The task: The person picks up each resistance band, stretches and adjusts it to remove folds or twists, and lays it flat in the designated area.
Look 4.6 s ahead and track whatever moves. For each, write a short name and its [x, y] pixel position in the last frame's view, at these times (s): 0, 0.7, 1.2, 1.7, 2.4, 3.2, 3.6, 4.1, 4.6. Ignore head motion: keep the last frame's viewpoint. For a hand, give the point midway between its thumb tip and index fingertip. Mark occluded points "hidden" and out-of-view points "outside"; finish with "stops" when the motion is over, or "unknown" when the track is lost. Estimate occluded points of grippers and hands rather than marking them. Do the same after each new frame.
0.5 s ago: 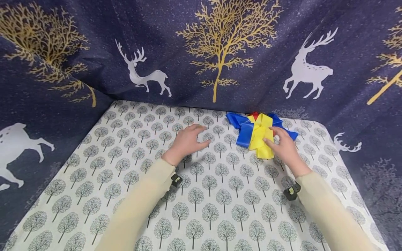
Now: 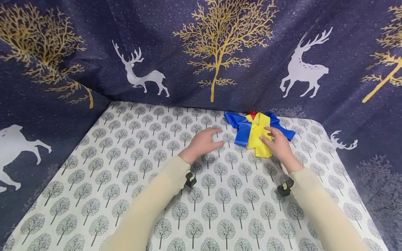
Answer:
yellow resistance band: [253, 136] [253, 136] [253, 136] [254, 136] [255, 136] [245, 137] [236, 141] [233, 143] [226, 145]
left hand: [223, 136] [239, 139] [247, 139] [252, 140] [250, 141] [233, 141] [221, 142] [213, 145] [204, 146]
right hand: [263, 132] [264, 132] [263, 132] [263, 133] [263, 134] [261, 133] [259, 134] [256, 132] [255, 134]

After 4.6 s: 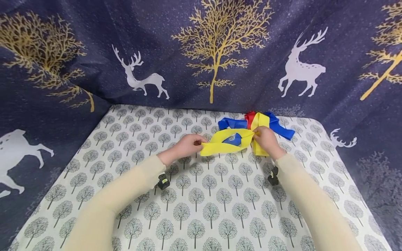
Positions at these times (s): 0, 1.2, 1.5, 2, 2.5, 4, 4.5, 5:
yellow resistance band: [226, 145] [211, 139] [210, 139] [207, 146] [206, 156] [198, 177] [196, 185] [195, 188]
left hand: [204, 146] [176, 136] [171, 135] [165, 138] [163, 147] [155, 169] [151, 178] [150, 183]
right hand: [254, 134] [249, 139] [248, 140] [246, 145] [243, 155] [239, 180] [238, 186] [237, 191]

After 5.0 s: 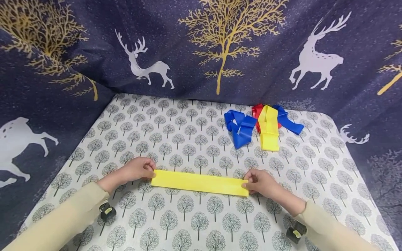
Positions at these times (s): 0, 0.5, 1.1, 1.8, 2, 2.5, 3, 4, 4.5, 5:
left hand: [154, 176] [156, 175] [157, 175] [157, 176] [157, 176] [158, 176] [156, 170] [172, 145] [187, 132] [205, 122]
right hand: [243, 186] [243, 187] [243, 189] [242, 187] [242, 187] [242, 187] [246, 181] [253, 157] [256, 142] [255, 131]

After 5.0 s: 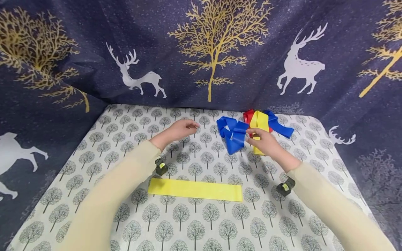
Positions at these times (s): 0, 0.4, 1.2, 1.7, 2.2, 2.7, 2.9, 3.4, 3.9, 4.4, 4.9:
blue resistance band: [233, 134] [233, 134] [234, 134] [233, 136] [218, 138] [203, 140] [202, 142] [201, 143] [201, 140] [202, 144] [202, 145]
left hand: [198, 129] [213, 125] [226, 134] [222, 139] [195, 145] [172, 149] [173, 147] [170, 149] [163, 141] [162, 137] [163, 137]
right hand: [246, 135] [245, 131] [244, 134] [245, 136] [241, 136] [240, 131] [236, 130] [232, 136] [236, 134] [236, 143] [237, 144]

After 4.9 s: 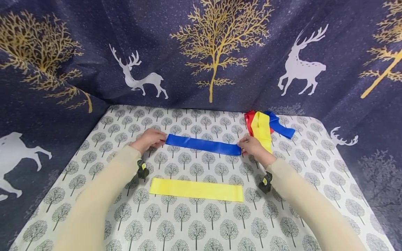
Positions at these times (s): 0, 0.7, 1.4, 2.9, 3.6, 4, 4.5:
blue resistance band: [203, 145] [204, 145] [201, 150] [199, 164] [198, 170] [198, 173] [198, 174]
left hand: [165, 137] [168, 139] [162, 148] [159, 163] [157, 168] [156, 171] [155, 173]
right hand: [238, 144] [240, 150] [239, 153] [239, 167] [240, 174] [240, 178] [239, 178]

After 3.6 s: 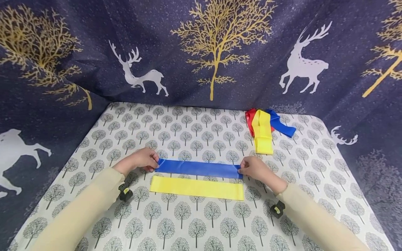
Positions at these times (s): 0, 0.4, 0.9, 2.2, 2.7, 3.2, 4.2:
left hand: [157, 167] [156, 169] [155, 171] [156, 169] [158, 159] [164, 155] [197, 142]
right hand: [240, 172] [241, 176] [240, 177] [240, 177] [240, 176] [242, 169] [260, 145]

